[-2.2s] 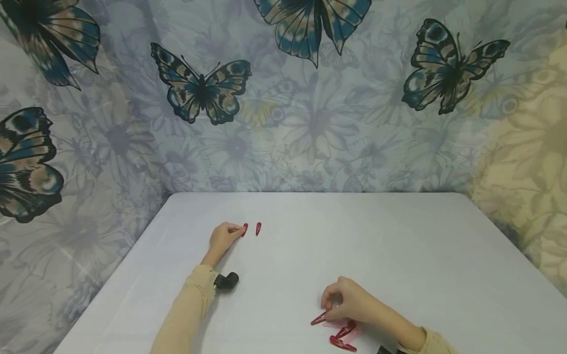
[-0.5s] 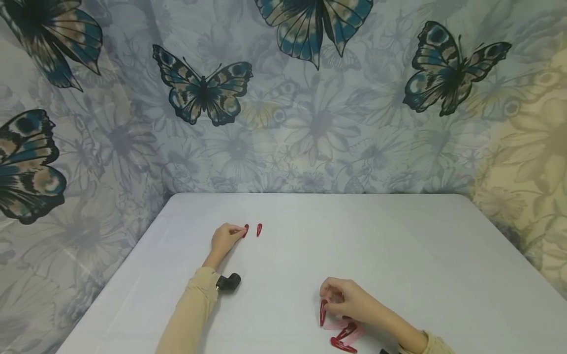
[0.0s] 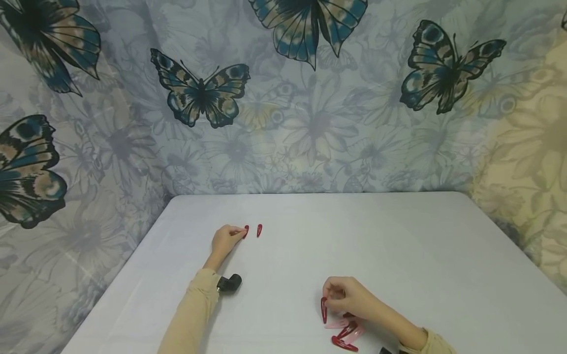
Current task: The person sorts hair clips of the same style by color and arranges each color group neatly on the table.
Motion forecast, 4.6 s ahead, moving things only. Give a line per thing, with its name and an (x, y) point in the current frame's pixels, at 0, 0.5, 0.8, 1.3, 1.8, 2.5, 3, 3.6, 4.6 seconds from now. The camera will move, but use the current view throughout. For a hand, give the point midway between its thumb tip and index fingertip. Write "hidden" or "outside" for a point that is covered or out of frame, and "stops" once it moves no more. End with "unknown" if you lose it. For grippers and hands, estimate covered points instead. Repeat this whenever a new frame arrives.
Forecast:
red snap hair clip: (324, 310) (324, 309) (323, 308) (326, 300) (322, 280) (308, 262) (302, 254) (293, 244) (280, 232)
right hand: (333, 304) (334, 305) (332, 303) (331, 294) (331, 274) (313, 258) (307, 250) (299, 242) (287, 228)

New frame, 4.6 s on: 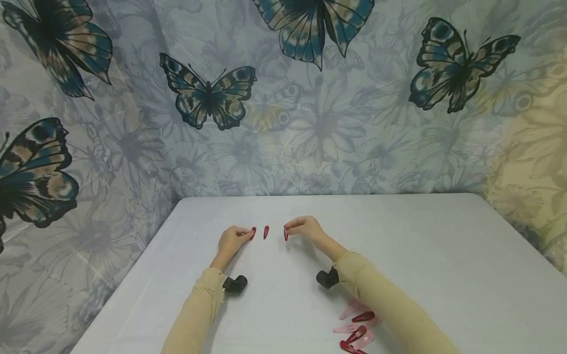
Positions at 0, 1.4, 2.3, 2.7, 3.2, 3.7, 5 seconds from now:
right hand: (294, 230) (285, 229) (284, 229) (285, 231) (283, 231) (282, 232) (287, 226)

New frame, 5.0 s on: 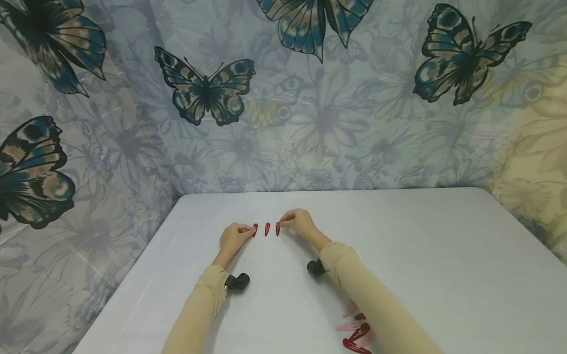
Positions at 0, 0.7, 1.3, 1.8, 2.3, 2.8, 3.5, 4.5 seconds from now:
right hand: (288, 223) (302, 223) (317, 232) (328, 242) (347, 263) (372, 283) (385, 306) (383, 313)

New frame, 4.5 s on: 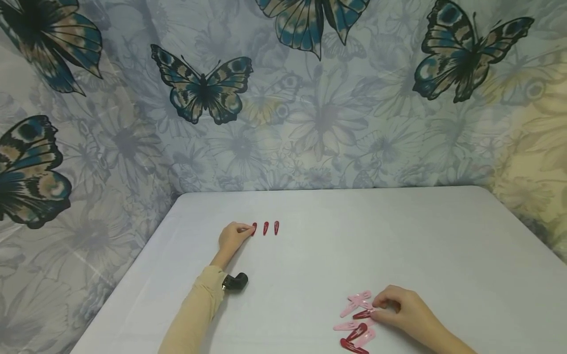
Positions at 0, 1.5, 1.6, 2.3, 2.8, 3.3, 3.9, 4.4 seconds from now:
red snap hair clip: (364, 315) (369, 313) (374, 316) (376, 311) (380, 309) (381, 311) (374, 309) (369, 298)
right hand: (381, 313) (385, 308) (385, 306) (384, 307) (383, 302) (382, 304) (377, 302) (376, 292)

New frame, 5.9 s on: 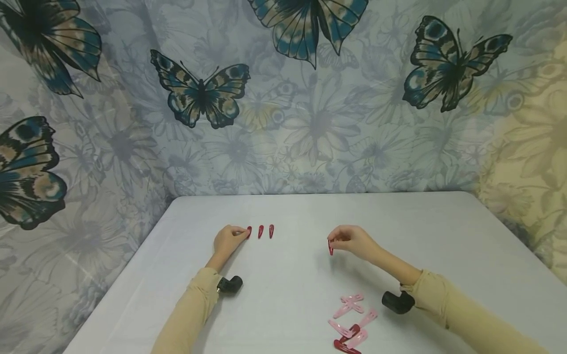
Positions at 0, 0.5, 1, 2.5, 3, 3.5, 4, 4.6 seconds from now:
red snap hair clip: (330, 247) (320, 244) (310, 237) (291, 229) (286, 228) (282, 230) stops
right hand: (337, 245) (328, 244) (316, 234) (298, 223) (294, 226) (289, 228) stops

